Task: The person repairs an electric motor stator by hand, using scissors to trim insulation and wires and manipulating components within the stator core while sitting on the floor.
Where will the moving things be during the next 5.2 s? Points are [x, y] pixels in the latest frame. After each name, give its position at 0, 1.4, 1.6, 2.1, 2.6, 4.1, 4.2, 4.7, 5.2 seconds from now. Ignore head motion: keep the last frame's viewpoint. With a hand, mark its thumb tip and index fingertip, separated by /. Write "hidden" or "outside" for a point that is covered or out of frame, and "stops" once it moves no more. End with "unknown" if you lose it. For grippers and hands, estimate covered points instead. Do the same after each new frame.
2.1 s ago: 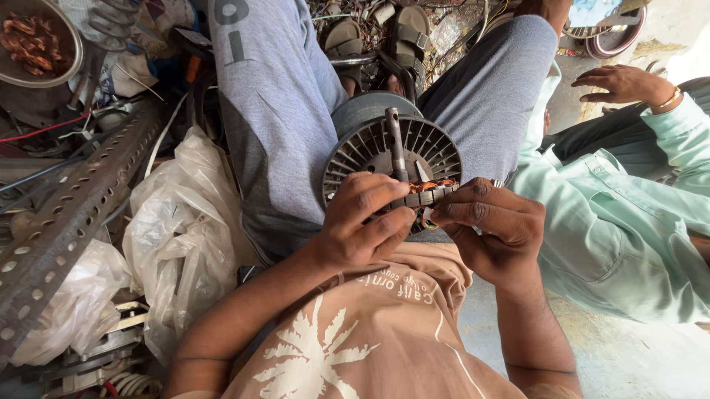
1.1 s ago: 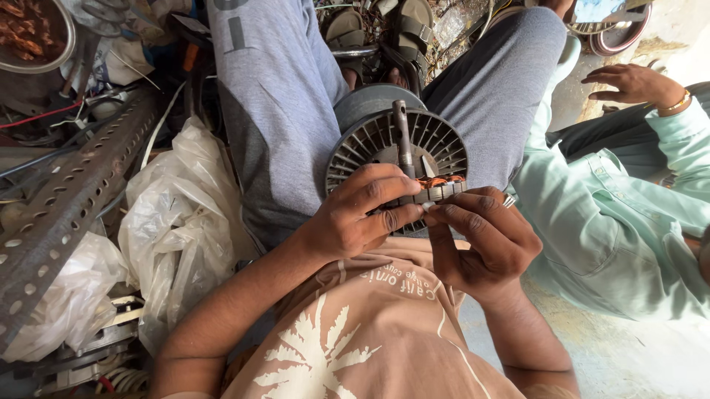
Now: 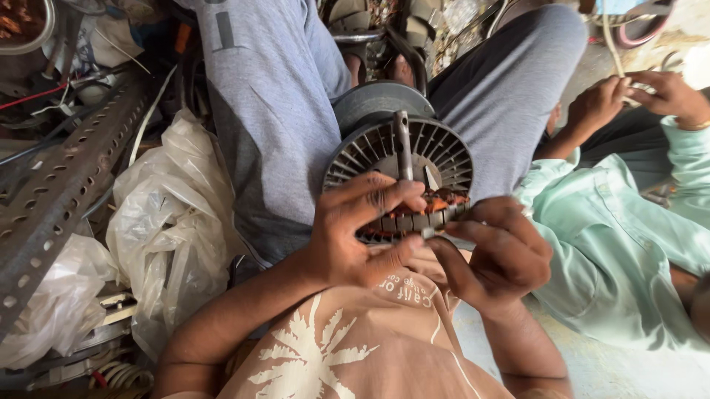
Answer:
copper-wound motor stator with shaft: [408, 219] [430, 223] [430, 223] [430, 223] [430, 223] [406, 195] [405, 195] [407, 194] [403, 202]
small white insulation piece: hidden [353, 211] [354, 212] hidden hidden [434, 215] [433, 215] [425, 211] [424, 216]
left hand: [413, 237]/[417, 180] [343, 206]/[337, 202] [348, 221]/[341, 217] [380, 246]/[374, 227] [406, 271]/[400, 262] [407, 212]/[408, 187] [407, 212]/[408, 188] [409, 213]/[411, 188] [416, 224]/[409, 185]
right hand: [436, 235]/[455, 219] [362, 227]/[368, 217] [370, 228]/[366, 222] [392, 237]/[395, 236] [409, 272]/[424, 273] [446, 211]/[446, 211] [448, 213]/[447, 211] [431, 213]/[434, 210] [426, 223]/[448, 202]

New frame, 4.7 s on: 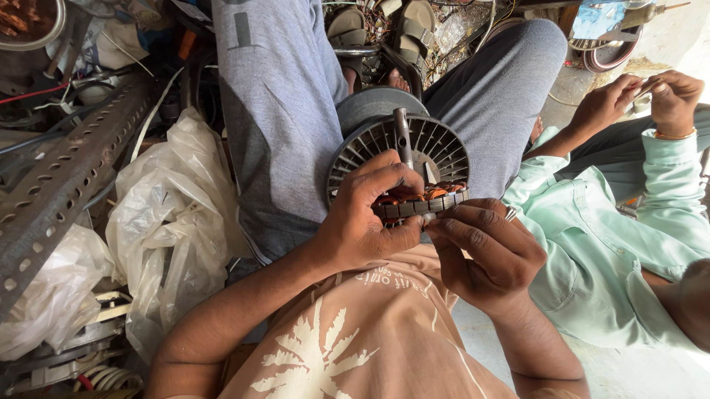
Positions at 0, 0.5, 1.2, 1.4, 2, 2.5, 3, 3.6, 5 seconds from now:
small white insulation piece: [429, 218] [428, 223] [417, 205] hidden hidden hidden hidden hidden hidden
small white insulation piece: hidden hidden hidden hidden hidden [395, 251] [402, 246] [435, 252] [431, 219]
left hand: [415, 220]/[417, 197] [421, 230]/[415, 195] [423, 213]/[416, 183] [338, 176]/[347, 142] [382, 253]/[369, 239] [403, 255]/[392, 248] [390, 257]/[375, 246] [407, 223]/[390, 188] [411, 235]/[419, 222]
right hand: [434, 221]/[438, 217] [429, 231]/[450, 211] [433, 211]/[474, 202] [431, 227]/[445, 226] [387, 240]/[390, 237] [394, 255]/[413, 241] [400, 241]/[408, 240] [443, 252]/[457, 258] [443, 223]/[442, 218]

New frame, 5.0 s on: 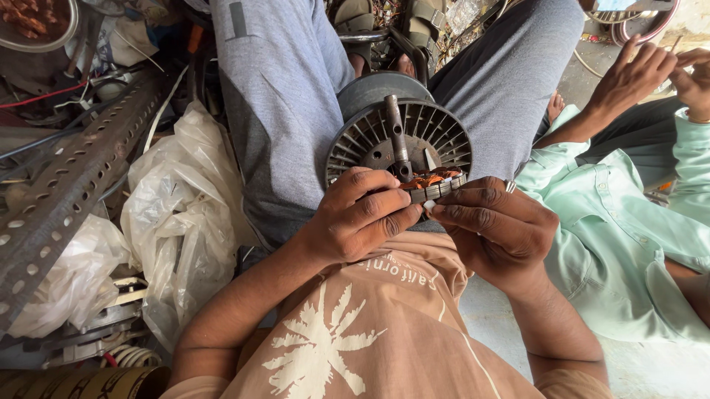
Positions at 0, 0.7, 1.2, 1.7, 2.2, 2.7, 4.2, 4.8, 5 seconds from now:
copper-wound motor stator with shaft: [412, 191] [410, 191] [412, 204] [412, 193] [406, 204] [402, 217] [394, 180] stops
left hand: [411, 223]/[418, 210] [410, 221]/[418, 211] [421, 222]/[410, 159] [420, 205]/[410, 155] [421, 214]/[397, 159] [395, 246]/[370, 183] [336, 234]/[330, 219] [346, 228]/[343, 216] [366, 248]/[362, 236]
right hand: [441, 210]/[439, 205] [432, 206]/[432, 204] [434, 222]/[447, 203] [431, 204]/[471, 214] [437, 212]/[459, 200] [446, 232]/[476, 214] [359, 234]/[357, 229] [364, 235]/[362, 225] [364, 243]/[369, 235]

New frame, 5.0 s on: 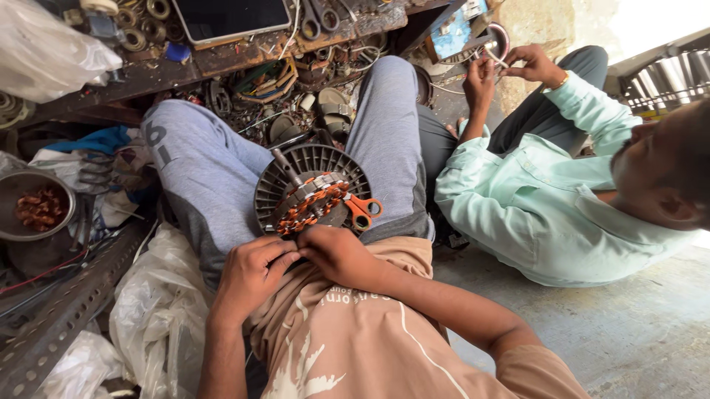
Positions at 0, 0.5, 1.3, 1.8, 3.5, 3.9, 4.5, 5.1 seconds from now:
copper-wound motor stator with shaft: [309, 199] [302, 205] [303, 207] [300, 202] hidden hidden [296, 194] [278, 183]
small white insulation piece: hidden [314, 230] [298, 205] [291, 201] hidden hidden hidden hidden
left hand: [296, 253]/[291, 245] [300, 236]/[274, 225] [301, 225]/[295, 211] [301, 222]/[300, 207] [332, 166]/[309, 146] [311, 187]/[286, 171] [301, 198]/[270, 166] [287, 185]/[263, 147]
right hand: [305, 257]/[304, 248] [321, 227]/[322, 226] [313, 198]/[297, 193] [303, 201]/[291, 196] [306, 168]/[311, 153] [303, 178]/[309, 160] [313, 198]/[331, 173] [309, 190]/[322, 183]

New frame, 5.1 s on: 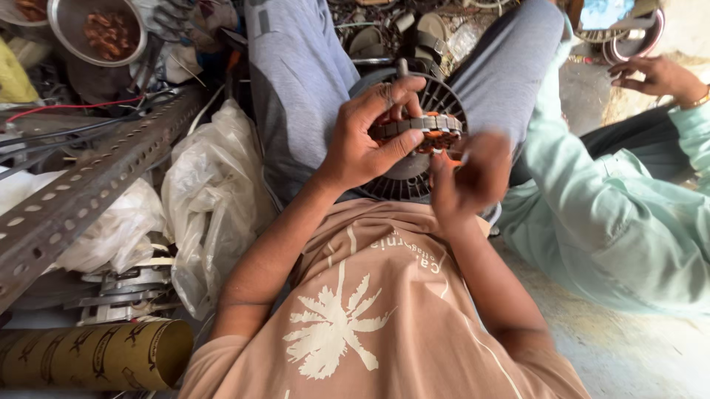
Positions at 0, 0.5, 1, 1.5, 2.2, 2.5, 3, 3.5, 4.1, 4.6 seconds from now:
copper-wound motor stator with shaft: [414, 127] [418, 134] [418, 134] [405, 121] [406, 121] [407, 123] [409, 127] [411, 124] [408, 136] [407, 149]
small white insulation piece: hidden hidden [406, 191] [412, 163] [421, 118] [420, 122] [411, 112] [411, 108] [404, 116] [405, 126]
left hand: [424, 134]/[425, 80] [345, 126]/[341, 118] [394, 196]/[377, 171] [405, 136]/[395, 110] [393, 131]/[399, 121] [393, 135]/[403, 123] [403, 137]/[412, 120] [404, 132]/[413, 116] [397, 121]/[400, 59] [394, 125]/[387, 65]
right hand: [435, 148]/[456, 148] [370, 166]/[370, 156] [406, 194]/[440, 181] [440, 129]/[452, 126] [430, 117]/[434, 112] [436, 125]/[427, 113] [419, 117]/[417, 106] [423, 114]/[413, 101] [418, 126]/[404, 106] [408, 126]/[421, 113]

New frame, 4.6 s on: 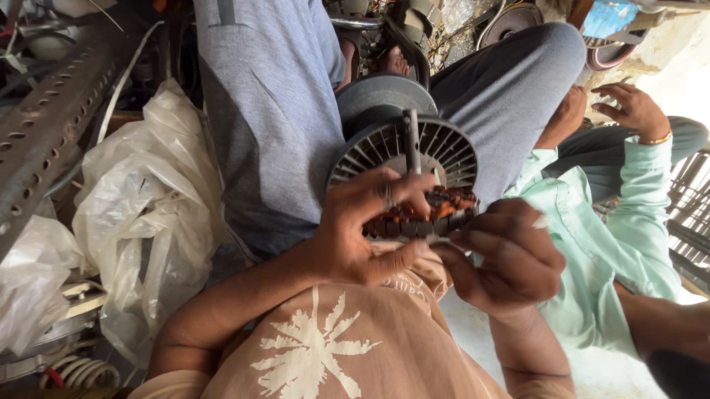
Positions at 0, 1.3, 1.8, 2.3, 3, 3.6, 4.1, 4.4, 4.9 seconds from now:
copper-wound motor stator with shaft: [417, 219] [444, 227] [444, 227] [444, 227] [444, 227] [444, 227] [444, 227] [444, 227] [431, 217]
small white insulation piece: hidden hidden hidden hidden hidden [428, 298] [449, 304] [449, 281] [479, 243]
left hand: [422, 243]/[432, 176] [362, 207]/[377, 173] [362, 216]/[362, 203] [360, 215]/[362, 202] [364, 214]/[372, 206] [426, 330]/[424, 324] [445, 304]/[437, 299] [432, 296]/[410, 280] [418, 228]/[421, 202]
right hand: [437, 237]/[457, 231] [385, 242]/[392, 228] [358, 228]/[365, 198] [359, 237]/[375, 196] [369, 242]/[376, 212] [420, 278]/[430, 270] [433, 299]/[486, 291] [451, 280]/[482, 274] [485, 242]/[489, 240]

